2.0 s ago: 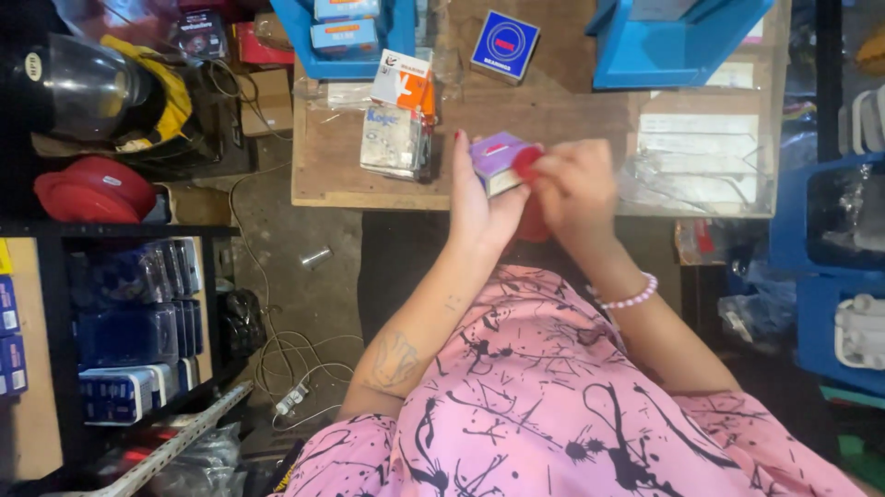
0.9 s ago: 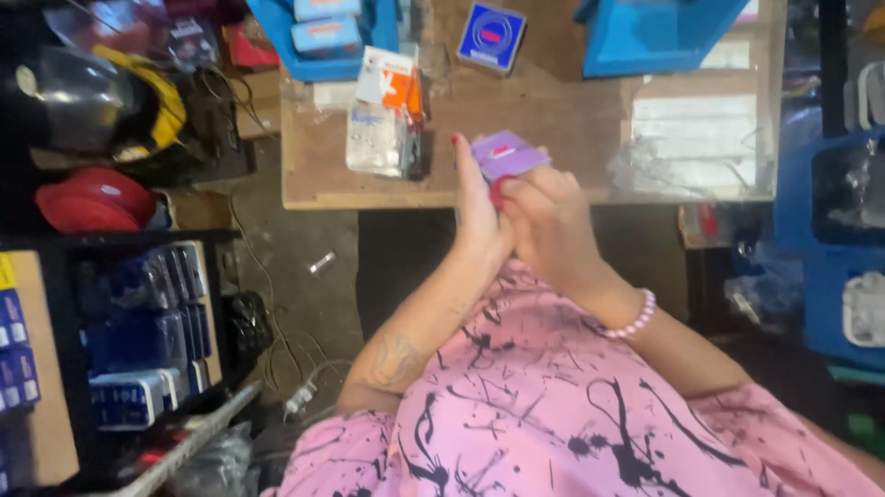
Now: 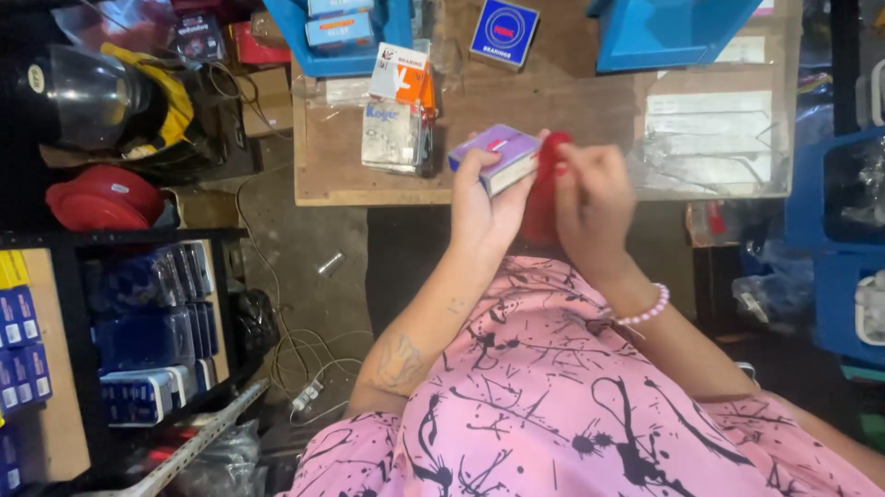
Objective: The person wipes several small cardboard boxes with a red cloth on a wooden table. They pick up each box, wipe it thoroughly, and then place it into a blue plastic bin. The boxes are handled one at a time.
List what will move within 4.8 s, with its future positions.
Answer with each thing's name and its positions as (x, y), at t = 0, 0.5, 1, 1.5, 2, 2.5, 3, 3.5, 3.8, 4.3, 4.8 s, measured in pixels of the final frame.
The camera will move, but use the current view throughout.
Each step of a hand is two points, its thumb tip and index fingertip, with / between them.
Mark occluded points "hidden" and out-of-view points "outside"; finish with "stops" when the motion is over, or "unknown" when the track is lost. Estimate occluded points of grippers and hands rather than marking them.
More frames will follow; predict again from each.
blue and purple bearing box: (496, 156) (509, 148) (509, 158) (528, 173) (506, 173) (530, 170) (525, 170) (553, 200) (586, 208) (685, 129) (673, 19)
red cloth: (545, 191) (520, 175) (606, 183) (561, 193) (545, 254) (634, 185) (582, 145) (614, 127) stops
left hand: (502, 153)/(478, 127) (504, 153)/(490, 126) (490, 148)/(512, 132) (525, 162)/(523, 159) (491, 143)/(549, 139) (486, 152)/(535, 133) (471, 146)/(508, 133) (504, 170)/(530, 139) (537, 177)/(552, 150) (520, 168)/(541, 162) (513, 186)/(512, 176)
right hand: (555, 171)/(544, 157) (526, 186)/(508, 184) (671, 147)/(671, 130) (561, 162)/(549, 160) (572, 238)/(561, 238) (653, 174)/(654, 168) (570, 177)/(592, 129) (553, 294)/(561, 152) (551, 270)/(566, 160) (634, 161)/(671, 97) (655, 54)/outside

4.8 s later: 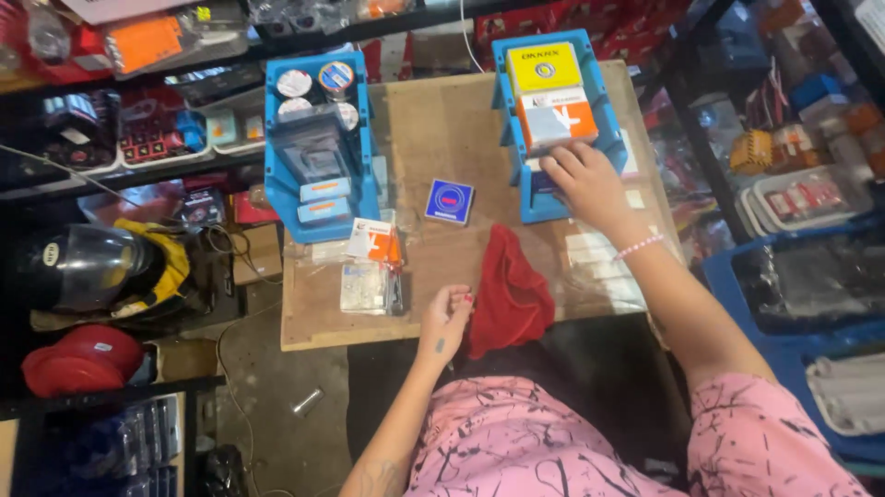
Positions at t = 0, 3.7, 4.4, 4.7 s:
blue and purple bearing box: (548, 177) (527, 165) stops
blue and purple bearing box: (449, 202) (449, 202) (475, 267) (481, 267)
red cloth: (509, 293) (498, 286) (538, 287) (536, 277)
left hand: (468, 299)/(468, 291) (473, 188)/(438, 156) (496, 294)/(443, 240) (501, 295)/(446, 245)
right hand: (557, 192)/(543, 159) (504, 268)/(510, 245) (569, 238)/(567, 236) (553, 255)/(548, 232)

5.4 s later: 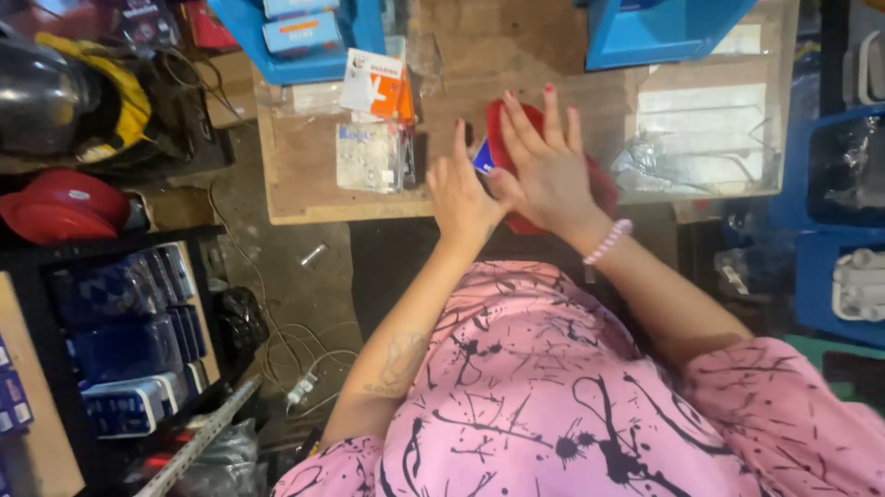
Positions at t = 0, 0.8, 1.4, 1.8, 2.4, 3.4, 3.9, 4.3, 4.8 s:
blue and purple bearing box: (503, 160) (504, 141) (515, 154) (513, 157) (519, 161) (521, 156) (498, 155) (498, 172) (502, 170)
red cloth: (546, 163) (542, 155) (551, 155) (559, 178) (558, 188) (552, 190) (541, 175) (525, 174) (540, 193)
left hand: (501, 184)/(459, 124) (505, 170)/(461, 122) (530, 191)/(473, 124) (530, 197)/(475, 126) (525, 179)/(504, 145) (523, 188)/(519, 133) (505, 173)/(499, 123) (514, 177)/(499, 135) (523, 201)/(505, 134)
right hand: (485, 180)/(495, 114) (485, 215)/(487, 151) (513, 180)/(513, 127) (561, 186)/(554, 162) (597, 172)/(586, 160) (510, 231)/(515, 178) (496, 193)/(491, 157) (512, 174)/(500, 138) (575, 190)/(561, 192)

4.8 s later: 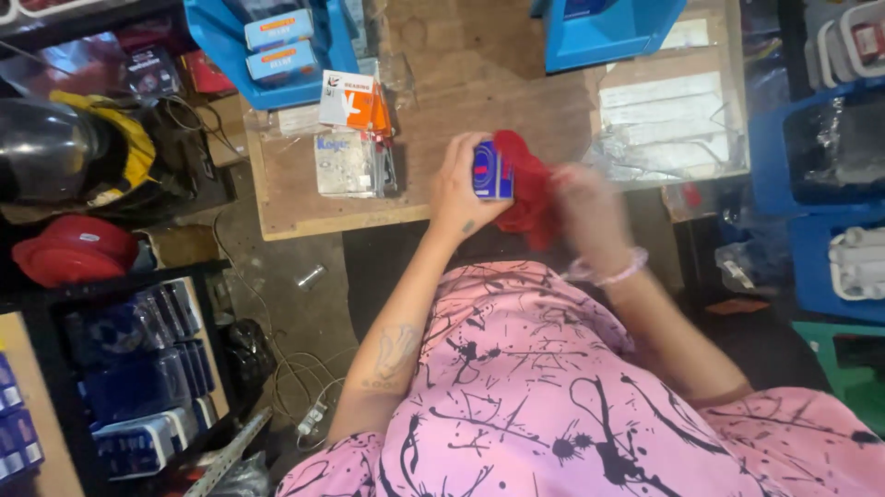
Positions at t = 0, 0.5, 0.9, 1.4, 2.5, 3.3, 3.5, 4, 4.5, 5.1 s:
blue and purple bearing box: (491, 170) (485, 168) (459, 166) (454, 167) (453, 188) (494, 228) (491, 211) (513, 182) (490, 162) (495, 159)
red cloth: (527, 188) (514, 196) (509, 175) (503, 177) (487, 168) (518, 219) (522, 222) (581, 185) (540, 215) (515, 225)
left hand: (514, 199)/(489, 134) (512, 194)/(494, 140) (405, 143)/(446, 140) (407, 142)/(459, 115) (396, 147)/(453, 139) (545, 254)/(447, 141) (534, 238)/(441, 140) (537, 215)/(487, 130) (517, 191)/(489, 125) (516, 186)/(493, 129)
right hand: (561, 181)/(547, 185) (509, 227)/(483, 158) (458, 216)/(459, 157) (476, 257)/(473, 177) (451, 281)/(469, 171) (574, 227)/(509, 181) (501, 240)/(495, 144) (603, 136)/(597, 137) (520, 192)/(515, 177) (493, 193)/(501, 193)

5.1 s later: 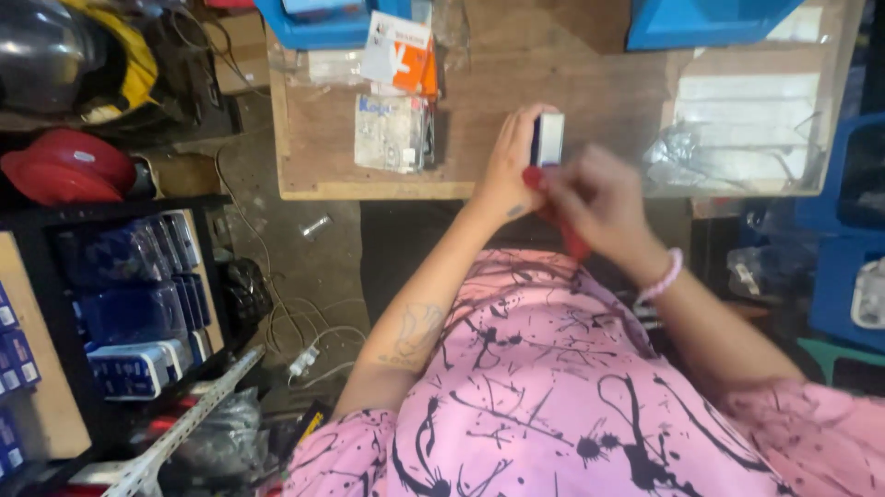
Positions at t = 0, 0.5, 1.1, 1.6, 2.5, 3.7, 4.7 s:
red cloth: (564, 221) (552, 201) (570, 165) (569, 179) (575, 203) (570, 193) (650, 174)
left hand: (564, 174)/(554, 109) (553, 170)/(554, 108) (555, 166)/(538, 100) (553, 154)/(549, 97) (554, 167)/(556, 101) (549, 175)/(547, 106) (544, 169)/(535, 144)
right hand: (547, 182)/(554, 183) (544, 168)/(554, 172) (539, 104)/(557, 109) (551, 142)/(567, 151) (551, 149)/(572, 160) (559, 152)/(557, 131) (713, 125)/(721, 103)

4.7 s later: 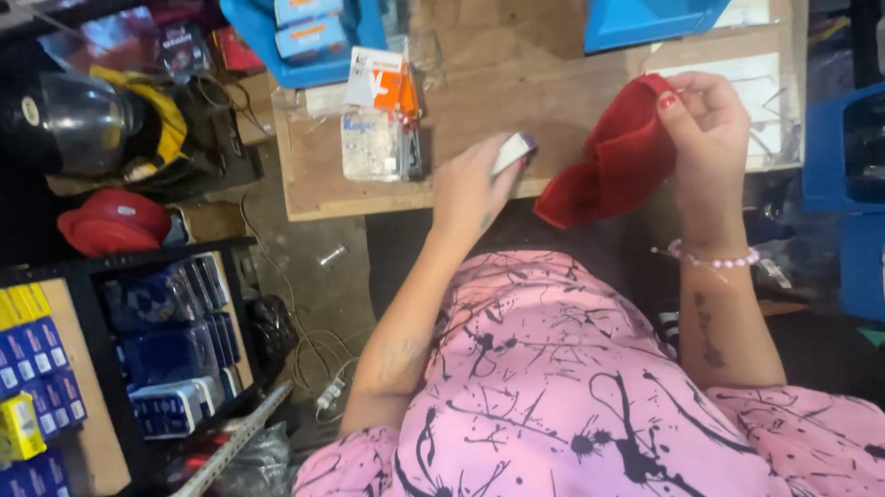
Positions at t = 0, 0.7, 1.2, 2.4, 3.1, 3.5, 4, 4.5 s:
blue and purple bearing box: (512, 155) (507, 150) (489, 139) (502, 157) (494, 190) (493, 176) (498, 198) (492, 186)
red cloth: (615, 159) (522, 198) (551, 156) (548, 160) (534, 171) (520, 168) (534, 196) (504, 222)
left hand: (515, 167)/(504, 144) (507, 170)/(493, 146) (513, 178)/(448, 117) (494, 179)/(480, 125) (482, 166)/(474, 138) (486, 159)/(478, 134) (498, 168)/(489, 144) (483, 164)/(477, 140)
right hand: (667, 105)/(671, 83) (518, 149)/(518, 151) (551, 120)/(557, 81) (551, 134)/(545, 115) (511, 151)/(527, 155) (510, 184)/(527, 191) (520, 165)/(529, 169) (504, 189)/(514, 201)

